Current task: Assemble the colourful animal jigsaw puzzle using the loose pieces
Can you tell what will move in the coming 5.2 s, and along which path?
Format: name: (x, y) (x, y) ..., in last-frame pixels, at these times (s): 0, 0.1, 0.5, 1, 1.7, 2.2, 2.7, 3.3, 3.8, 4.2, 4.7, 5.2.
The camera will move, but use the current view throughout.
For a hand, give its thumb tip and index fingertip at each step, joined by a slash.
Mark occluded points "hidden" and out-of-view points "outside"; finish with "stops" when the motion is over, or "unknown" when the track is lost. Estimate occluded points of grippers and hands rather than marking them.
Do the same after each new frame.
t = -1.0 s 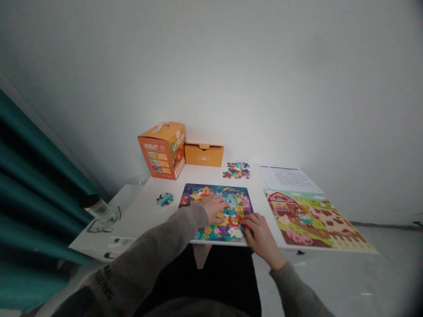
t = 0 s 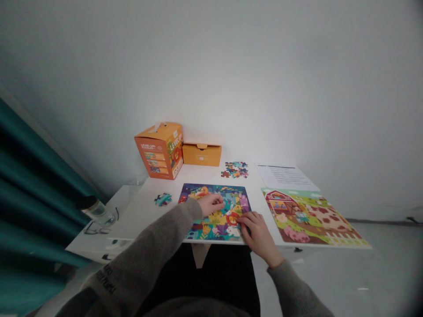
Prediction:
teal patterned jigsaw piece: (226, 209) (226, 208) (231, 207) (229, 214) (222, 213) (220, 213) (218, 214) (218, 213) (214, 211) stops
left hand: (227, 207)/(221, 207) (228, 207)/(219, 206) (233, 210)/(223, 210) (230, 210)/(233, 204) (222, 207)/(226, 205) (220, 218)/(224, 208) (215, 218)/(220, 210) (214, 217)/(218, 213) (175, 197)/(178, 197) (180, 194)/(183, 195) stops
right hand: (243, 224)/(237, 223) (243, 224)/(237, 223) (240, 211)/(237, 198) (233, 210)/(230, 206) (239, 221)/(233, 220) (239, 221)/(233, 221) (239, 221)/(234, 220) (239, 221)/(234, 220) (238, 221)/(234, 221) (240, 209)/(235, 207) (244, 169)/(241, 168) (238, 167)/(236, 165)

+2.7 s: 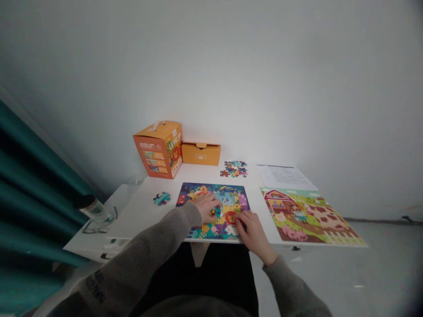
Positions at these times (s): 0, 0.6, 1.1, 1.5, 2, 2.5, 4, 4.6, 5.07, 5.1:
teal jigsaw piece with white rabbit: hidden hidden hidden hidden (239, 165) (236, 165) (221, 182) (228, 204) (224, 211) (223, 212)
left hand: (214, 217)/(219, 209) (213, 217)/(218, 212) (175, 196)/(177, 196) (179, 193)/(182, 194) (180, 193)/(182, 195) (181, 193)/(183, 195) (181, 195)/(184, 197) (182, 197)/(185, 198) (213, 217)/(217, 215) (214, 217)/(218, 216)
right hand: (238, 220)/(233, 220) (238, 220)/(233, 220) (237, 221)/(233, 220) (239, 209)/(234, 206) (243, 169)/(240, 168) (237, 166)/(235, 164) (223, 178)/(226, 184) (234, 203)/(234, 199) (232, 212)/(228, 204) (232, 212)/(228, 204)

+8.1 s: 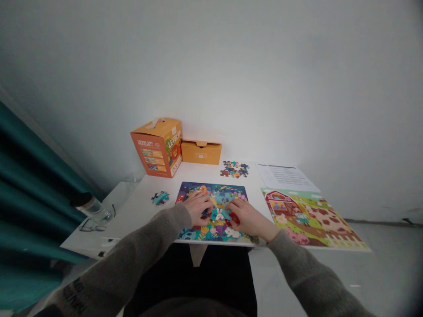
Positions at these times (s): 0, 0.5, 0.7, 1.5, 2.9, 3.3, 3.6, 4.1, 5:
left hand: (207, 218)/(208, 214) (207, 222)/(212, 218) (206, 223)/(213, 219) (212, 222)/(218, 222) (205, 226)/(216, 228) (208, 221)/(216, 220) (202, 222)/(211, 223) (201, 219)/(203, 211) (210, 228)/(212, 222)
right hand: (234, 221)/(227, 212) (231, 225)/(226, 217) (231, 224)/(226, 220) (231, 225)/(226, 222) (233, 239)/(224, 227) (231, 239)/(224, 222) (218, 244)/(212, 229) stops

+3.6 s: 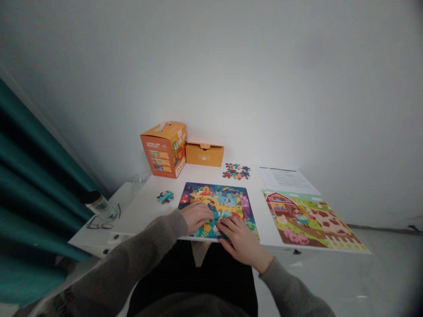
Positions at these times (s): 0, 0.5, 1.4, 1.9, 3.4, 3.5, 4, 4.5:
left hand: (206, 219)/(214, 221) (205, 217)/(207, 210) (213, 226)/(215, 220) (218, 240)/(221, 221) (187, 191)/(189, 192) (185, 191)/(187, 194) stops
right hand: (221, 240)/(215, 226) (221, 240)/(216, 226) (220, 241)/(216, 226) (237, 228)/(230, 223) (255, 210)/(252, 208) (255, 210)/(251, 208) (254, 210)/(249, 210) (250, 181)/(246, 179)

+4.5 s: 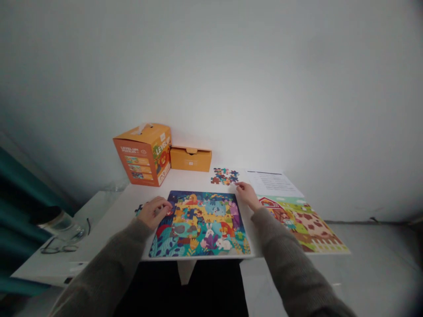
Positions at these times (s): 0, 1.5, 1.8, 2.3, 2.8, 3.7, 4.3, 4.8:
pink-purple jigsaw piece: (233, 180) (215, 191) (216, 199) (216, 205) (219, 207) (230, 209) stops
left hand: (168, 206)/(171, 210) (204, 198)/(207, 191) (210, 197)/(208, 195) (212, 200)/(209, 199) (214, 201)/(214, 203) (224, 213)/(227, 207) (223, 214)/(226, 205) (223, 210)/(228, 205)
right hand: (239, 188)/(235, 185) (220, 190)/(220, 195) (219, 201)/(215, 201) (234, 201)/(229, 197) (248, 213)/(241, 211) (239, 220)/(233, 214) (238, 220)/(232, 210) (237, 220)/(232, 210)

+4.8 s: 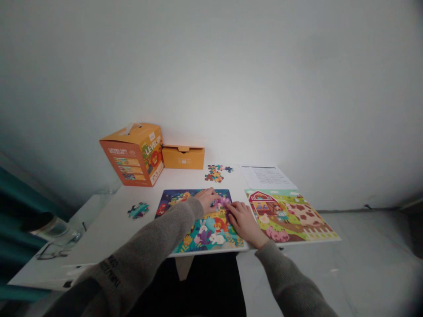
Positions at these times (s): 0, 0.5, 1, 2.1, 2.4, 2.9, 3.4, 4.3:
teal and pink jigsaw piece: hidden hidden hidden hidden (222, 171) (223, 172) (223, 168) (197, 199)
left hand: (216, 206)/(221, 200) (216, 206)/(221, 202) (220, 207)/(220, 202) (178, 193)/(181, 192) (179, 193)/(183, 191) (179, 194)/(183, 193) (178, 194)/(182, 193) (196, 203)/(197, 193)
right hand: (230, 215)/(225, 205) (227, 211)/(224, 205) (226, 211)/(223, 205) (225, 173)/(220, 168) (221, 171)/(221, 170) (221, 176)/(224, 172) (222, 167)/(222, 164) (201, 191)/(198, 191)

